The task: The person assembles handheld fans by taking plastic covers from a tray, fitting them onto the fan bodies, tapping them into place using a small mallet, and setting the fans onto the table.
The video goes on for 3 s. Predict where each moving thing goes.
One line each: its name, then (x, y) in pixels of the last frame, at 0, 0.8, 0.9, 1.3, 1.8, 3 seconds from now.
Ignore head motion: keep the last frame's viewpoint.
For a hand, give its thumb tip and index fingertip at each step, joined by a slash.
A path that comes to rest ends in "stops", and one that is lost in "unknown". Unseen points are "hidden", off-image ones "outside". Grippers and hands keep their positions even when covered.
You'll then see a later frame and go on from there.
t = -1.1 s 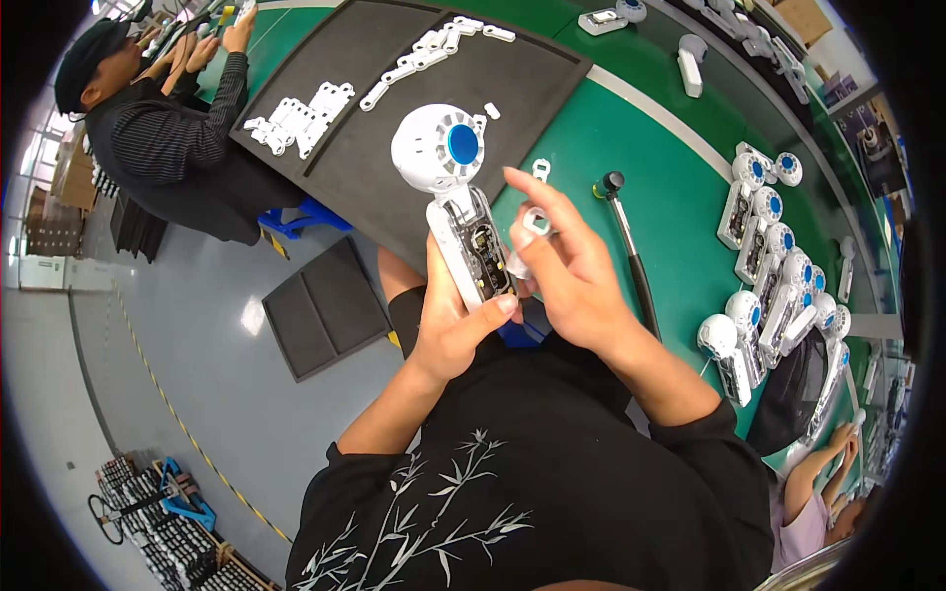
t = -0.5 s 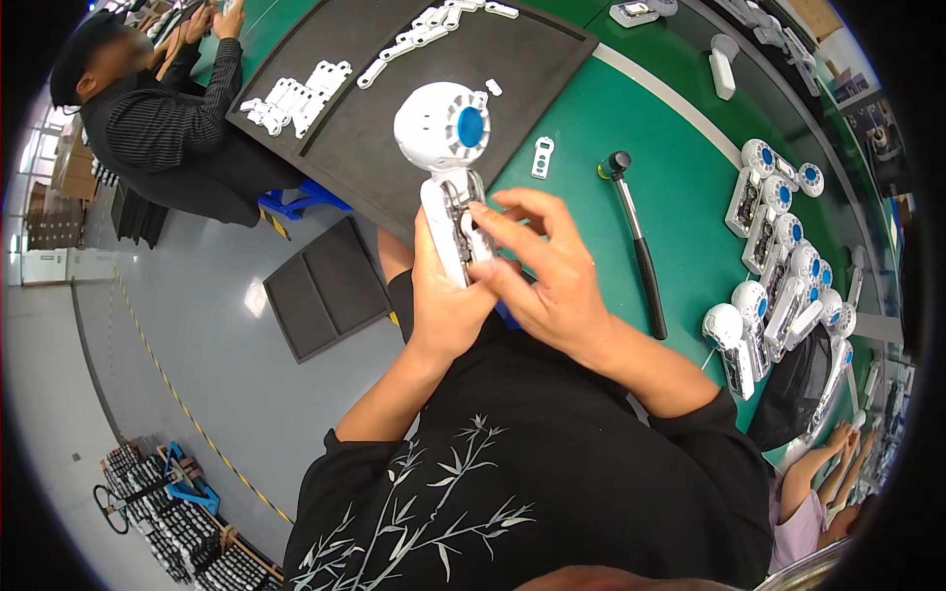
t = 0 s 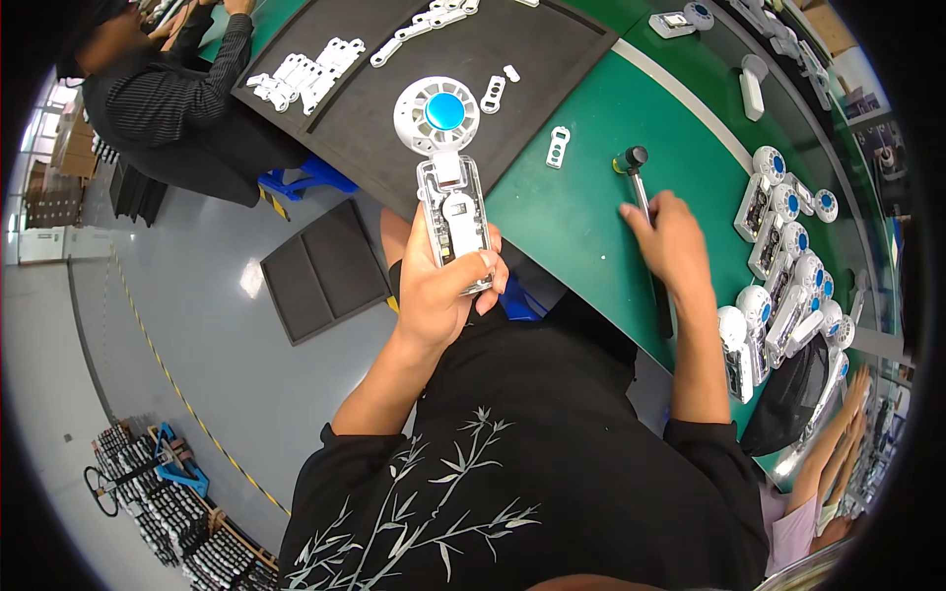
white handheld fan with blue center: (446, 174) (461, 168) (448, 180) (437, 191) (496, 211) hidden
white plastic cover: (463, 226) (468, 224) (457, 237) (445, 232) (502, 251) hidden
small mallet with black handle: (649, 229) (523, 269) (630, 283) (612, 222) (650, 239) (650, 239)
left hand: (487, 252)/(470, 201) (492, 271)/(472, 200) (487, 276)/(467, 205) (454, 239)/(452, 199) (474, 229)/(519, 232) unknown
right hand: (634, 201)/(658, 196) (555, 297)/(555, 309) (560, 303)/(560, 315) (608, 223)/(604, 246) (519, 268)/(515, 265) (489, 313)/(485, 292)

